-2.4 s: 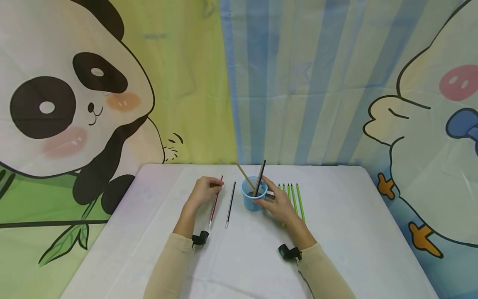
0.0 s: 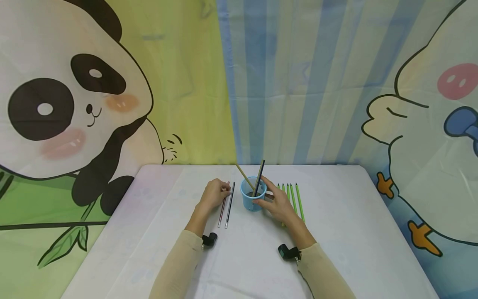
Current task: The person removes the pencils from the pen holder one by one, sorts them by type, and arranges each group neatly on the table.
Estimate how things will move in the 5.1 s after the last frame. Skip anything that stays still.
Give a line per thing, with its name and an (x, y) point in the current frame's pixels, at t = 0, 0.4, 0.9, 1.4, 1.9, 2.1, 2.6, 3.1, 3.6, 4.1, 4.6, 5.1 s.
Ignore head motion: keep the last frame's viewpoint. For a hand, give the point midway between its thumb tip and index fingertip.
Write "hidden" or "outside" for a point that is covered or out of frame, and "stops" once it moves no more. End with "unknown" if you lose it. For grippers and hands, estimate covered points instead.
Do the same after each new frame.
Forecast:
yellow striped pencil: (246, 179) (246, 179) (246, 179) (246, 179) (246, 179) (246, 179) (247, 179) (247, 179) (245, 176) (243, 174) (236, 169) (234, 169)
left hand: (229, 191) (227, 183) (233, 170) (239, 172) (242, 173) (243, 174) (245, 176) (245, 175) (243, 172) (240, 168) (234, 163) (231, 162)

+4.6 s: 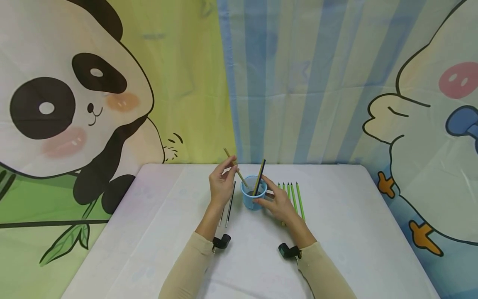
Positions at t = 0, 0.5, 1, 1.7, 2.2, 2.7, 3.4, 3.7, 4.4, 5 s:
yellow striped pencil: (236, 169) (234, 168) (221, 163) (214, 167) (213, 169) (212, 176) (211, 196) (212, 201) stops
left hand: (234, 162) (231, 161) (217, 155) (210, 159) (209, 160) (210, 166) (213, 185) (214, 190) (217, 191) (217, 192)

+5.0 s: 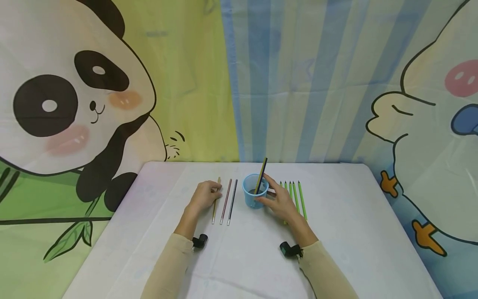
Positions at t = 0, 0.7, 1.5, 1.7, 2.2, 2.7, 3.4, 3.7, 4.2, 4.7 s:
left hand: (219, 191) (220, 192) (221, 192) (221, 192) (223, 183) (237, 172) (247, 171) (251, 171) (257, 173) (261, 173)

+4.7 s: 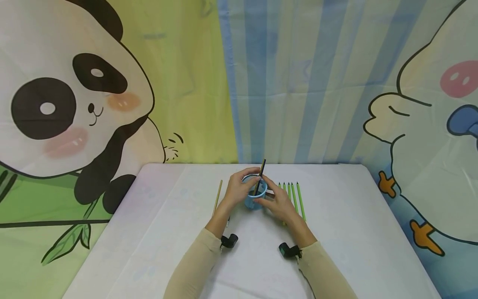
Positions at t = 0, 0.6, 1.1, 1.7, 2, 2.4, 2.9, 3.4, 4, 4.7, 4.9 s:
yellow striped pencil: (259, 178) (259, 178) (258, 178) (254, 178) (251, 178) (251, 177) (250, 174) (247, 171) (236, 165) (217, 163) (217, 171)
left hand: (259, 174) (260, 172) (259, 173) (255, 174) (253, 175) (253, 176) (251, 171) (245, 164) (234, 158) (216, 155) (216, 161)

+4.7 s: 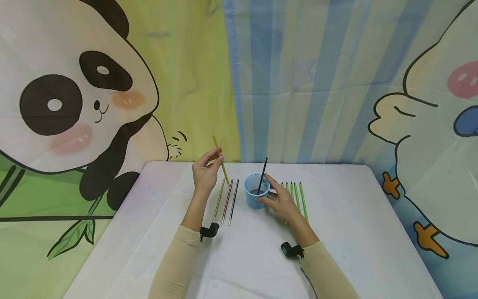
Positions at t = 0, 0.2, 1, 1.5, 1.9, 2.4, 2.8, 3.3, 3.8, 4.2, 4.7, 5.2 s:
yellow striped pencil: (221, 161) (221, 170) (213, 191) (212, 198) stops
left hand: (220, 153) (220, 160) (216, 180) (215, 186) (215, 188) (216, 189) (217, 190) (216, 191) (217, 190) (216, 191) (216, 186) (225, 180)

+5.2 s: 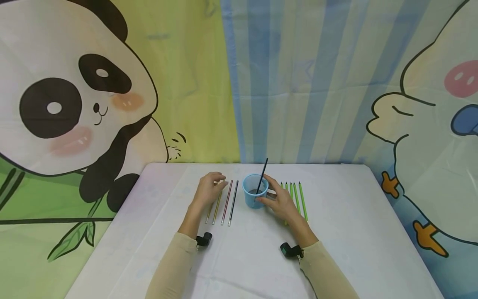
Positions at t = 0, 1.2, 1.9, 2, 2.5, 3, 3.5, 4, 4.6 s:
dark blue pencil: (262, 176) (262, 176) (262, 176) (262, 176) (261, 176) (262, 177) (260, 176) (258, 173) (251, 170)
left hand: (224, 180) (245, 173) (257, 172) (258, 173) (262, 174) (263, 174) (262, 173) (260, 170) (251, 164)

